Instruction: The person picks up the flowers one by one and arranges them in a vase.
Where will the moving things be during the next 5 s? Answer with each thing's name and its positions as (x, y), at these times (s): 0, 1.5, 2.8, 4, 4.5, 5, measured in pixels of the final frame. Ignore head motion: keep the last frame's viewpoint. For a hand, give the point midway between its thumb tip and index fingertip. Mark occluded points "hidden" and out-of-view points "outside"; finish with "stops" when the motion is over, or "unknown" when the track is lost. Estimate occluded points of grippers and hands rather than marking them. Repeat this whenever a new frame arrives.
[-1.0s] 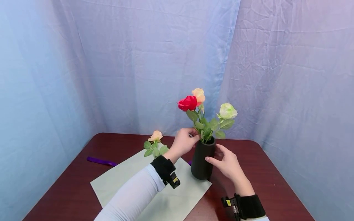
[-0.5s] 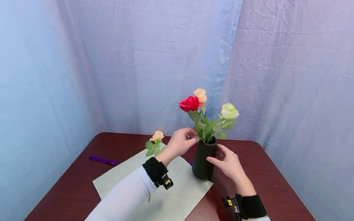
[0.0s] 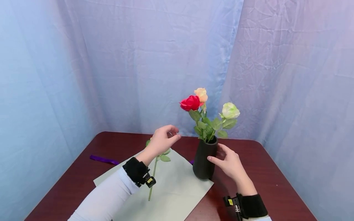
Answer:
cream-peach rose with long stem: (159, 156) (159, 156) (160, 147) (161, 147) (160, 146) (158, 139)
left hand: (181, 135) (154, 150) (158, 156) (157, 156) (158, 155) (157, 150)

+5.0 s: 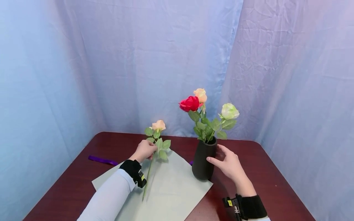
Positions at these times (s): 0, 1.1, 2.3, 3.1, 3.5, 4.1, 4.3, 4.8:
cream-peach rose with long stem: (156, 140) (157, 129) (154, 115) (140, 114) (135, 115) (134, 115) (135, 114) (140, 110)
left hand: (156, 150) (159, 136) (159, 124) (150, 121) (144, 122) (147, 119) (149, 117) (153, 114)

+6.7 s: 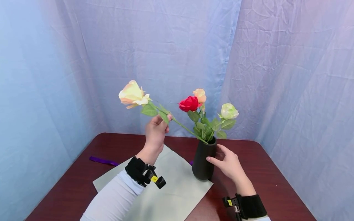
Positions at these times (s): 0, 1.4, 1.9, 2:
cream-peach rose with long stem: (158, 110) (173, 112) (180, 115) (184, 117)
left hand: (173, 115) (184, 119) (189, 123) (192, 125)

